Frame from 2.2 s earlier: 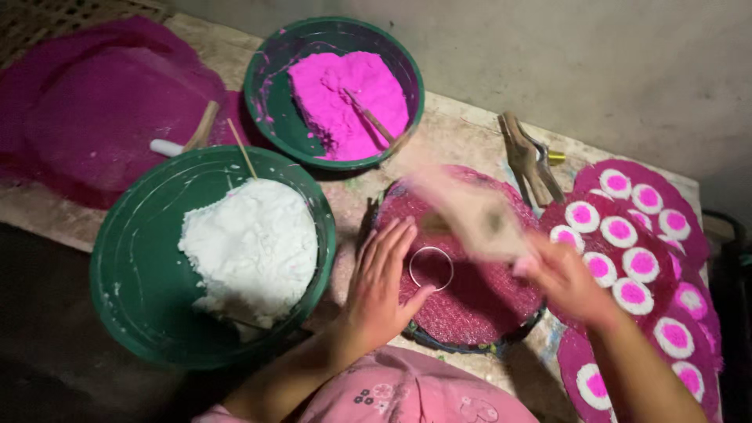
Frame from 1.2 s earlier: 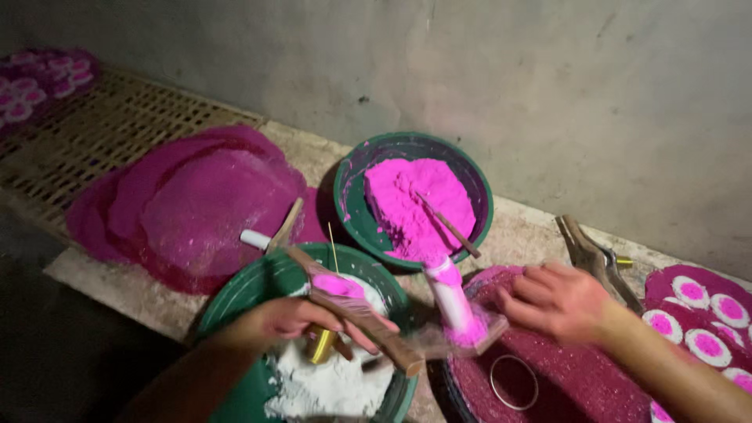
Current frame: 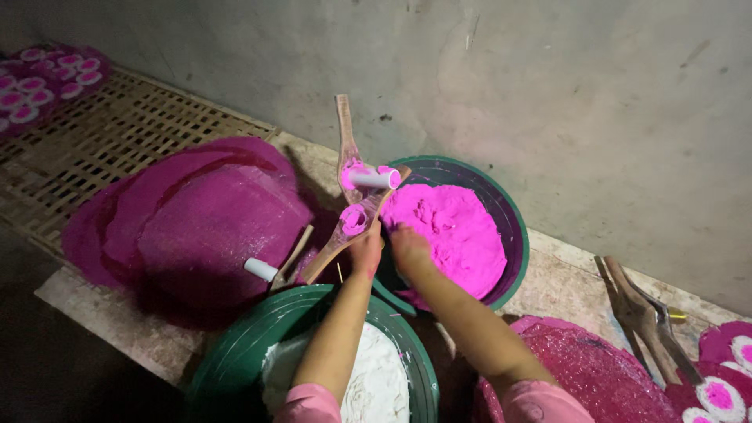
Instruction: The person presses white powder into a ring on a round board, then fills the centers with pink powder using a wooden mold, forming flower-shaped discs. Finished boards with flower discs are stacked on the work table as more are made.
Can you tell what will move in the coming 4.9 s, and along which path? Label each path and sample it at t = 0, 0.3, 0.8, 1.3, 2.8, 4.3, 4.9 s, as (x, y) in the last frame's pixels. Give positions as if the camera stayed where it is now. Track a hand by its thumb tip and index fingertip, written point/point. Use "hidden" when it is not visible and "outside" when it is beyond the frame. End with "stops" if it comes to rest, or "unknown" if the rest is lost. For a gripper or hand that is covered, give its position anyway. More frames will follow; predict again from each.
wooden press mold with white plunger and brass tube: (356, 202) (356, 205) (425, 256) (430, 274) (405, 192) (359, 242) (374, 252)
thin wooden spatula: (478, 265) (486, 272) (503, 287) (502, 279) (448, 226) (452, 257) (487, 313)
left hand: (376, 205)/(378, 215) (381, 202)/(385, 213) (434, 271)/(430, 235) (432, 305)/(431, 284) (413, 203)/(385, 151) (377, 261)/(346, 225) (387, 262)/(369, 228)
right hand: (395, 236)/(395, 230) (400, 276)/(398, 270) (528, 290)/(506, 298) (507, 311)/(488, 284) (479, 232)/(464, 232) (481, 271)/(482, 267) (514, 329)/(488, 312)

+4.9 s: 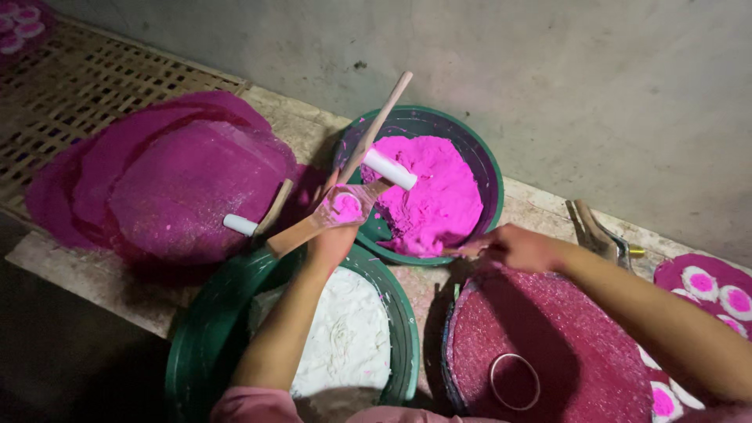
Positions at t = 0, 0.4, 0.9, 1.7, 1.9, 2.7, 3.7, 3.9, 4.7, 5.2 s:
wooden press mold with white plunger and brass tube: (349, 195) (407, 208) (399, 202) (393, 150) (396, 150) (524, 368) outside outside outside outside
thin white ring: (515, 381) (515, 381) (515, 381) (515, 381) (515, 381) (515, 381) (511, 385) (534, 397) outside outside
thin wooden spatula: (461, 251) hidden hidden (445, 192) (427, 208) (435, 229) stops
left hand: (363, 205)/(343, 171) (418, 230)/(418, 192) (410, 221)/(415, 189) (410, 164)/(380, 117) (402, 165)/(366, 110) (498, 390)/(497, 350) (509, 368)/(501, 341) (525, 386)/(520, 373) (535, 370)/(572, 363) (472, 331)/(486, 340)
right hand: (483, 260)/(460, 248) (462, 233)/(446, 228) (452, 231)/(454, 232) (446, 208)/(435, 188) (431, 217)/(421, 194) (620, 396)/(669, 329) outside outside outside outside

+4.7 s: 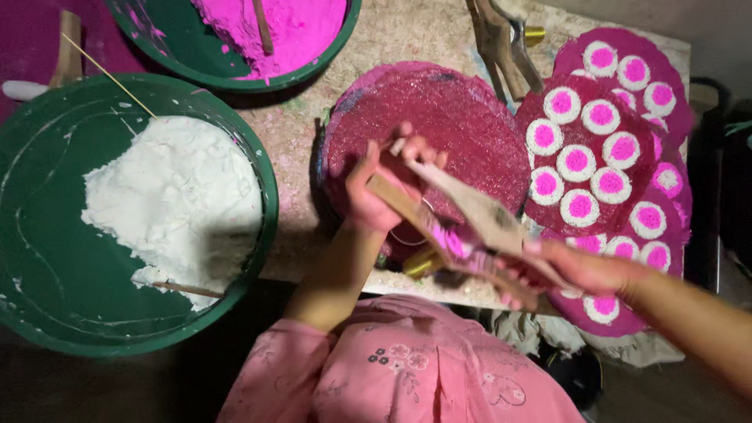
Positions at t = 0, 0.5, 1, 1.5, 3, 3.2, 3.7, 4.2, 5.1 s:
wooden press mold with white plunger and brass tube: (472, 229) (428, 203) (442, 191) (438, 201) (570, 208) (564, 208) (442, 226) (397, 199) (404, 200)
thin white ring: (410, 224) (410, 224) (410, 224) (410, 224) (383, 196) (390, 205) (388, 218) stops
left hand: (365, 146)/(405, 129) (325, 135)/(340, 141) (349, 119)/(361, 128) (345, 142)/(360, 145) (380, 230)/(380, 215) (392, 233)/(392, 226) (338, 147)/(379, 146) (272, 138)/(307, 155) (293, 139)/(321, 159)
right hand: (523, 243)/(492, 277) (463, 213)/(464, 256) (470, 208)/(476, 226) (470, 215)/(475, 250) (599, 265)/(531, 243) (595, 265)/(526, 239) (486, 241)/(467, 269) (423, 208)/(436, 227) (433, 208)/(452, 226)

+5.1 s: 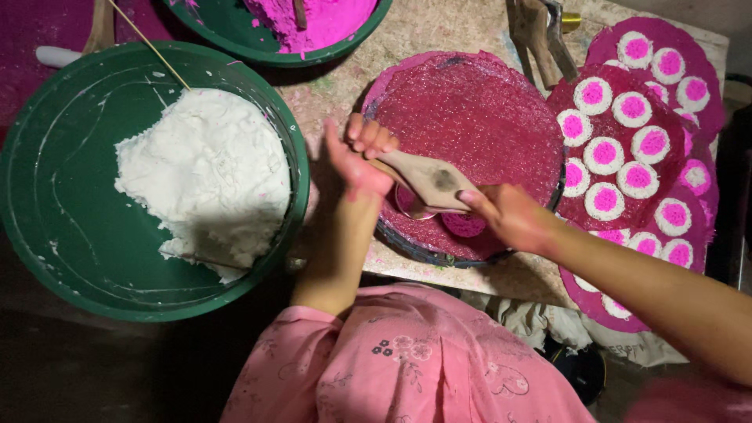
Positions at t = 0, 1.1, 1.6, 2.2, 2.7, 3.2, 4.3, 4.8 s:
wooden press mold with white plunger and brass tube: (435, 183) (585, 161) (318, 156) outside outside (266, 31) outside (283, 1)
thin white ring: (416, 200) (418, 133) (411, 115) stops
left hand: (326, 116)/(353, 138) (446, 179)/(427, 90) (380, 173)/(383, 150) outside outside (324, 70)/(327, 55) (322, 45)/(331, 49) (300, 46)/(292, 8)
right hand: (464, 192)/(480, 212) (593, 212)/(546, 214) (490, 128)/(488, 108) outside outside (328, 35)/(335, 52) outside outside

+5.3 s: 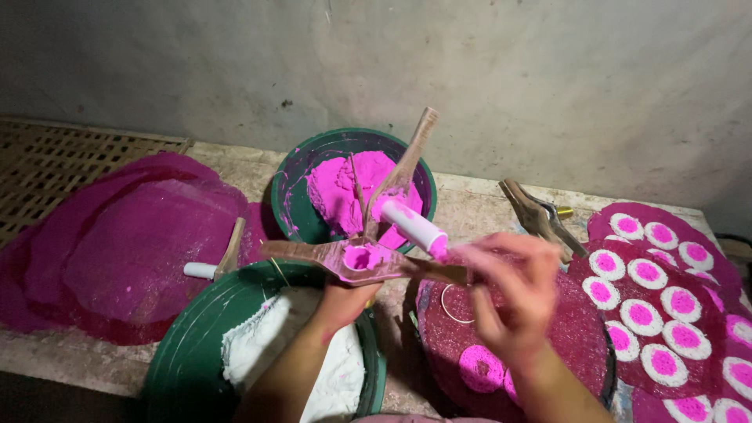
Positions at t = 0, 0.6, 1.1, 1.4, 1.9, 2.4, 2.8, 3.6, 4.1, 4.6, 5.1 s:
wooden press mold with white plunger and brass tube: (376, 244) (391, 264) (369, 244) (298, 189) (306, 198) (304, 200) (305, 199) (315, 202) (331, 198) (340, 209) (345, 207)
thin wooden spatula: (357, 193) (357, 193) (357, 193) (367, 191) (385, 188) (410, 224) (379, 223) (408, 209) (378, 192) (379, 201) (374, 200)
left hand: (386, 276)/(382, 254) (390, 305)/(399, 288) (370, 280)/(376, 278) (322, 199)/(323, 201) (327, 200)/(306, 190) (326, 203)/(307, 197) (326, 203)/(309, 197) (331, 206)/(306, 177) (348, 214)/(336, 196) (343, 228)/(339, 211) (354, 221)/(345, 204)
right hand: (462, 280)/(448, 252) (462, 290)/(464, 275) (460, 249)/(430, 229) (373, 199)/(369, 182) (386, 190)/(386, 186) (434, 221)/(417, 219) (392, 228)/(394, 228) (417, 214)/(399, 211) (384, 195)/(380, 191) (405, 205)/(405, 203) (397, 195)/(394, 190)

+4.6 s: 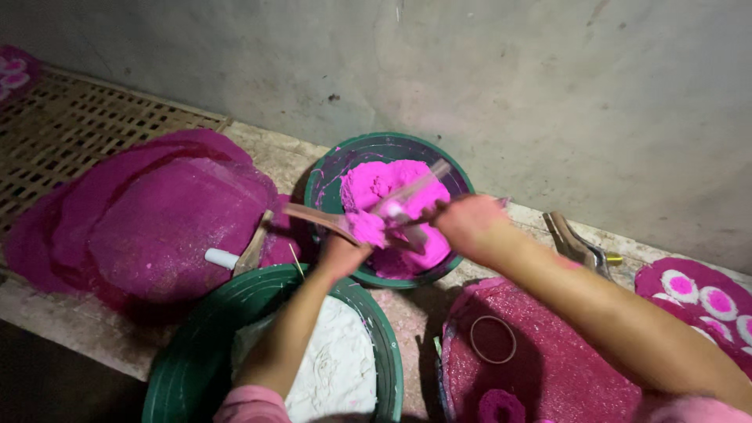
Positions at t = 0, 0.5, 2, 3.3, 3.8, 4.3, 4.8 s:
wooden press mold with white plunger and brass tube: (374, 223) (380, 223) (368, 207) (370, 166) (317, 127) (480, 367) outside
thin wooden spatula: (417, 221) (415, 222) (412, 221) (421, 206) (397, 226) (405, 262) (405, 262)
left hand: (374, 244)/(373, 224) (388, 240)/(381, 219) (376, 223)/(370, 194) (376, 181)/(342, 134) (347, 143)/(334, 133) (457, 392)/(457, 342) outside
right hand: (447, 234)/(447, 231) (443, 225)/(440, 218) (446, 223)/(441, 220) (419, 218)/(412, 197) (405, 236)/(394, 212) (600, 373)/(559, 284) outside

